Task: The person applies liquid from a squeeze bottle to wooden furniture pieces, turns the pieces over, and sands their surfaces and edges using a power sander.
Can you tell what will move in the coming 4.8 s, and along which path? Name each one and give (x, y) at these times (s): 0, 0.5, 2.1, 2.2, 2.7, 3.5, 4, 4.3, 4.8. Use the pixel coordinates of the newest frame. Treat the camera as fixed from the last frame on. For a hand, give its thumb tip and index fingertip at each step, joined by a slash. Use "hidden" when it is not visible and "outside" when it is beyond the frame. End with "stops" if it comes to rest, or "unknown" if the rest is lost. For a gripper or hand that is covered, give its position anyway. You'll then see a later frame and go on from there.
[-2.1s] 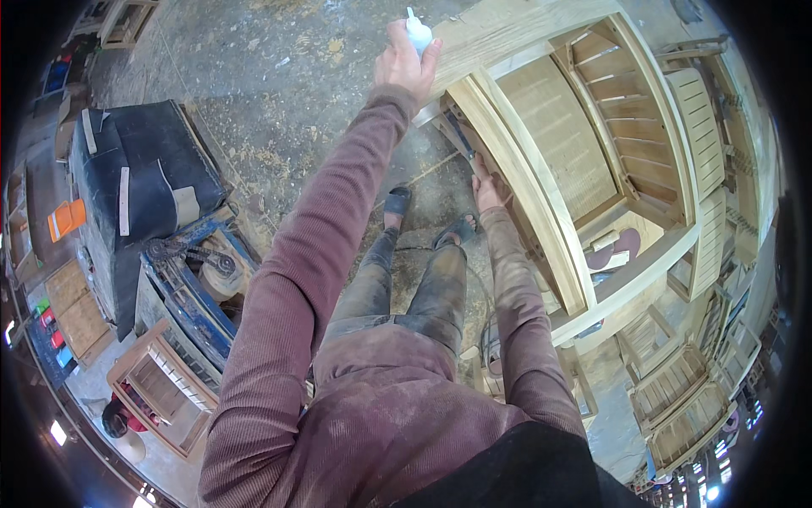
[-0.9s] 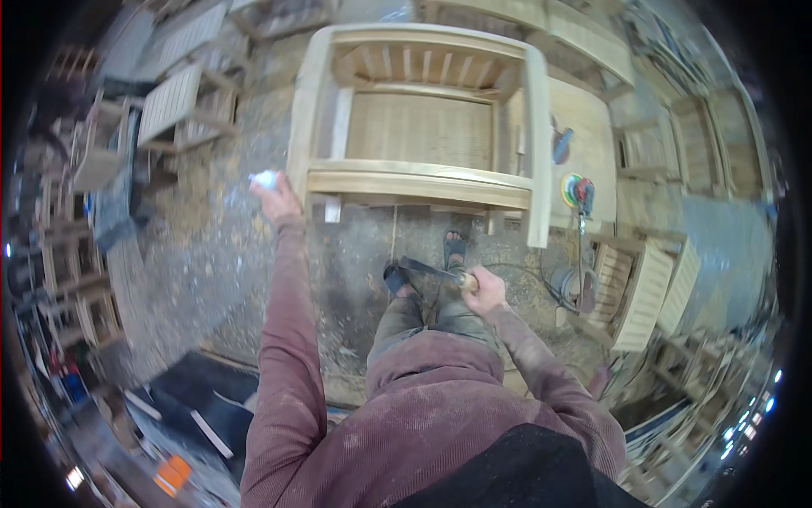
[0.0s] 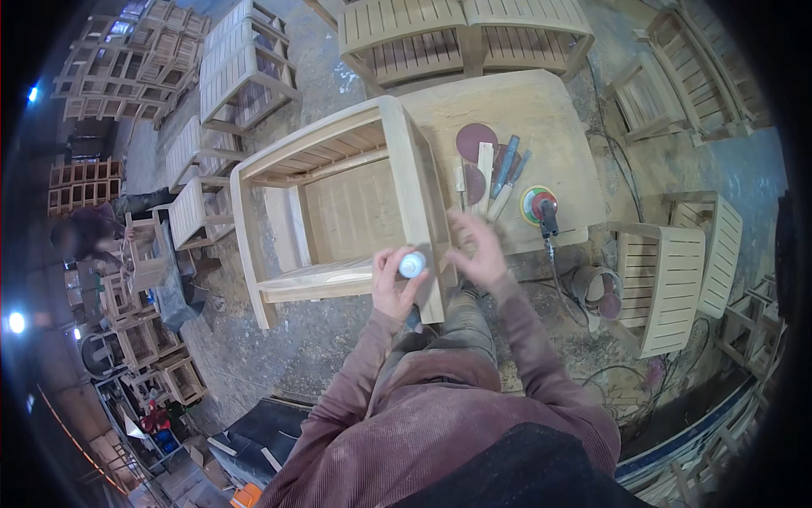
small white squeeze bottle: (411, 264) (536, 169) (535, 172) (535, 172) (535, 172) (550, 166) (462, 270) (344, 345) (191, 369)
slatted wooden side table: (345, 210) (344, 210) (271, 234) (278, 230) (280, 226) (290, 233) stops
red pneumatic disc sander: (540, 207) (540, 207) (540, 207) (540, 207) (540, 207) (551, 297) (542, 254) (427, 276) (246, 361)
left hand: (424, 276)/(409, 252) (433, 231)/(406, 192) (188, 268)/(212, 254) (190, 262)/(213, 250) (337, 336)/(337, 331) (546, 180)/(544, 165) (471, 277)/(464, 258) (357, 340)/(345, 335) (203, 356)/(195, 350)
right hand: (456, 245)/(459, 210) (533, 180)/(540, 167) (279, 309)/(302, 273) (283, 299)/(310, 263) (494, 243)/(510, 217) (550, 310)/(565, 292) (549, 271)/(562, 240) (445, 293)/(450, 236) (267, 352)/(242, 329)

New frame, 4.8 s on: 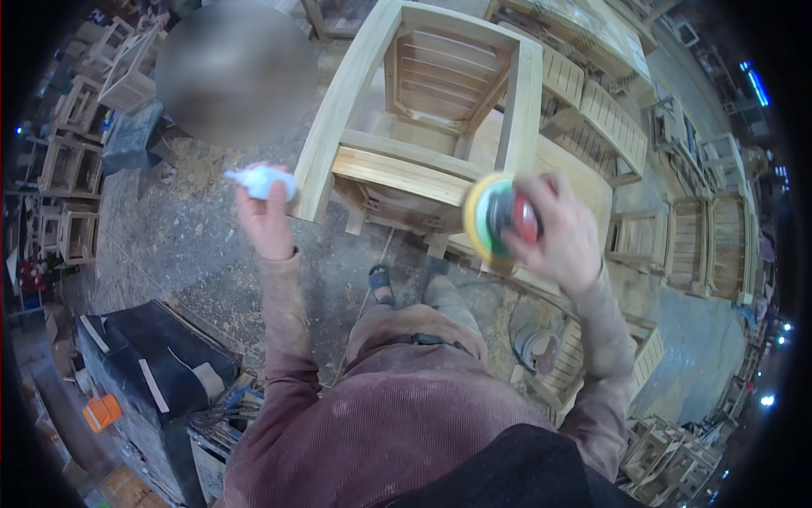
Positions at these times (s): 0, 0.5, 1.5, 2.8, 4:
small white squeeze bottle: (265, 183) (298, 152) (269, 160) (230, 222) (239, 199)
red pneumatic disc sander: (502, 218) (490, 130) (537, 45) (270, 128) (291, 111)
left hand: (277, 181)/(260, 167) (316, 156)/(296, 146) (270, 171)/(261, 163) (243, 210)/(239, 206) (256, 181)/(258, 178)
right hand: (521, 225)/(522, 186) (497, 141)/(508, 102) (536, 34)/(543, 23) (267, 105)/(268, 85) (279, 87)/(288, 62)

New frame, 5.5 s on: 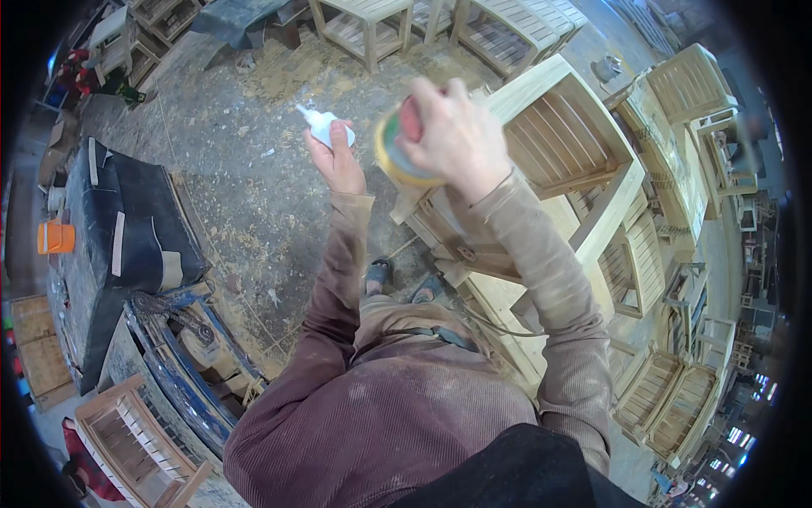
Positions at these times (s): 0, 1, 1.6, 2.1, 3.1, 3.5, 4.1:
small white squeeze bottle: (327, 127) (433, 109) (437, 106) (437, 107) (372, 121) (383, 121) (204, 120)
red pneumatic disc sander: (409, 140) (534, 198) (525, 203) (525, 203) (450, 112) (457, 107) (493, 102)
left hand: (335, 124)/(330, 117) (427, 123)/(447, 104) (424, 113)/(450, 105) (425, 117)/(446, 100) (391, 127)/(375, 119) (399, 126)/(376, 119) (223, 123)/(171, 139)
right hand: (416, 131)/(429, 103) (542, 207)/(566, 166) (529, 216)/(554, 174) (528, 217)/(555, 175) (463, 86)/(472, 72) (458, 84)/(473, 68) (486, 81)/(501, 68)

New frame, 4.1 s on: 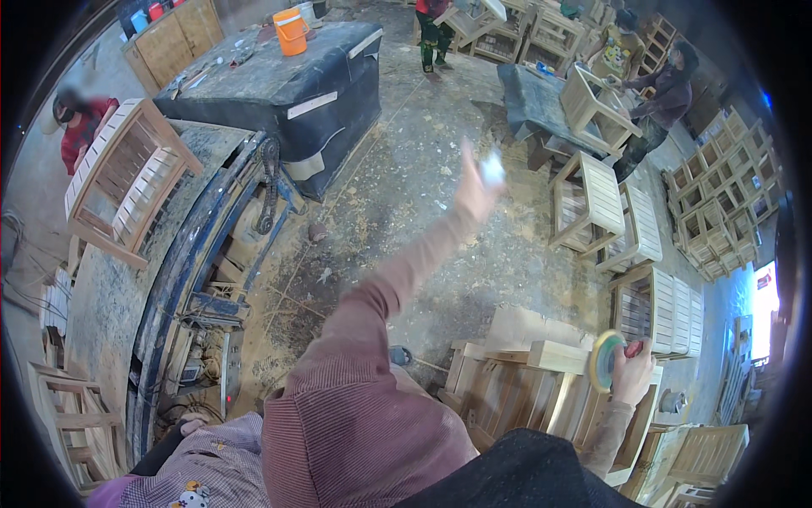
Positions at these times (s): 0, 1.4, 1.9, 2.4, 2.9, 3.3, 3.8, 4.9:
small white squeeze bottle: (491, 168) (532, 253) (554, 300) (554, 301) (557, 301) (551, 300) (554, 300) (532, 262)
red pneumatic disc sander: (614, 359) (607, 338) (601, 337) (602, 330) (613, 344) (603, 335) (607, 333) (571, 344)
left hand: (497, 186)/(462, 143) (539, 264)/(538, 248) (564, 309)/(560, 296) (564, 310)/(560, 297) (565, 311)/(560, 298) (563, 309)/(558, 297) (564, 309)/(559, 298) (542, 264)/(538, 256)
right hand: (623, 345)/(637, 347) (625, 326)/(635, 327) (621, 330)/(630, 329) (617, 323)/(628, 323) (624, 331)/(635, 329) (617, 327)/(629, 326) (624, 323)/(632, 323) (585, 341)/(601, 333)

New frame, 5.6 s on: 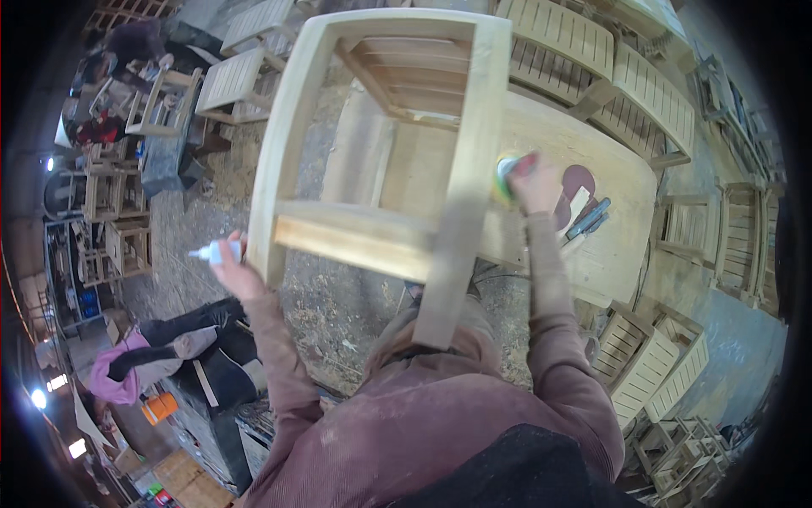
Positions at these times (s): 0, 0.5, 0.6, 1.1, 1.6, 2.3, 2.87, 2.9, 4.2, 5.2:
small white squeeze bottle: (221, 253) (208, 278) (211, 270) (213, 278) (222, 265) (221, 275) (220, 274) (219, 275) (220, 242) (579, 295)
red pneumatic disc sander: (513, 177) (480, 187) (474, 189) (451, 197) (395, 145) (371, 179) (410, 139) (412, 136) (525, 218) (522, 298)
left hand: (220, 241)/(223, 238) (212, 255)/(215, 255) (209, 261)/(211, 261) (210, 266)/(214, 266) (218, 259)/(220, 258) (217, 267)/(221, 267) (218, 266)/(222, 264) (217, 266)/(221, 264) (233, 228)/(215, 228) (556, 260)/(580, 219)
right hand: (515, 174)/(529, 161) (464, 159)/(465, 146) (465, 151)/(463, 139) (448, 200)/(443, 190) (396, 148)/(390, 138) (364, 184)/(359, 181) (408, 141)/(407, 128) (411, 138)/(411, 124) (529, 229)/(542, 202) (531, 320)/(562, 286)

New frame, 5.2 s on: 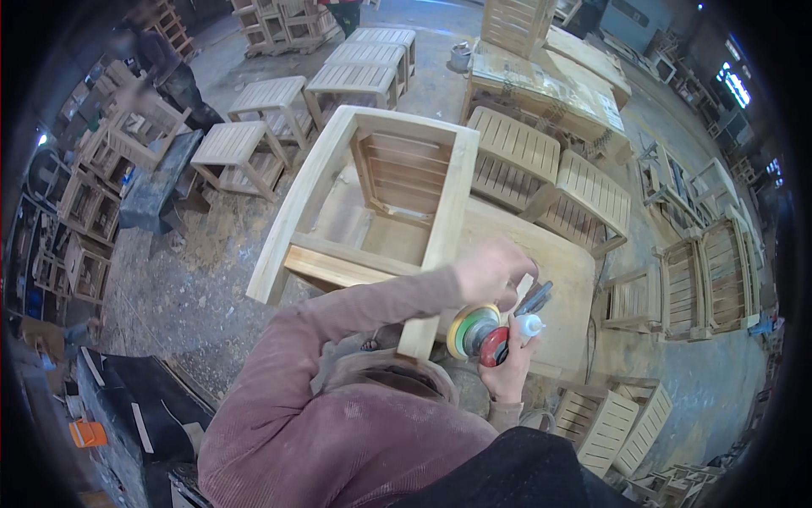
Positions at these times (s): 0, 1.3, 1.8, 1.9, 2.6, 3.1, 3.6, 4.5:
small white squeeze bottle: (527, 328) (543, 319) (364, 242) (333, 235) (213, 292) (246, 277) (246, 279) (250, 245)
slatted wooden side table: (378, 216) (386, 250) (374, 251) stops
red pneumatic disc sander: (480, 337) (500, 317) (337, 272) (314, 272) (242, 280) (312, 149) (327, 153) (451, 313)
left hand: (505, 295)/(519, 263) (300, 203)/(307, 218) (345, 248)/(350, 218) (334, 247)/(340, 223) (214, 286)/(213, 286) (250, 272)/(247, 274) (252, 272)/(245, 276) (255, 238)/(246, 243)
right hand: (488, 358)/(511, 320) (505, 338)/(536, 302) (351, 277)/(350, 238) (329, 274)/(322, 240) (248, 288)/(235, 271) (306, 141)/(311, 135) (326, 143)/(334, 135) (451, 318)/(465, 306)

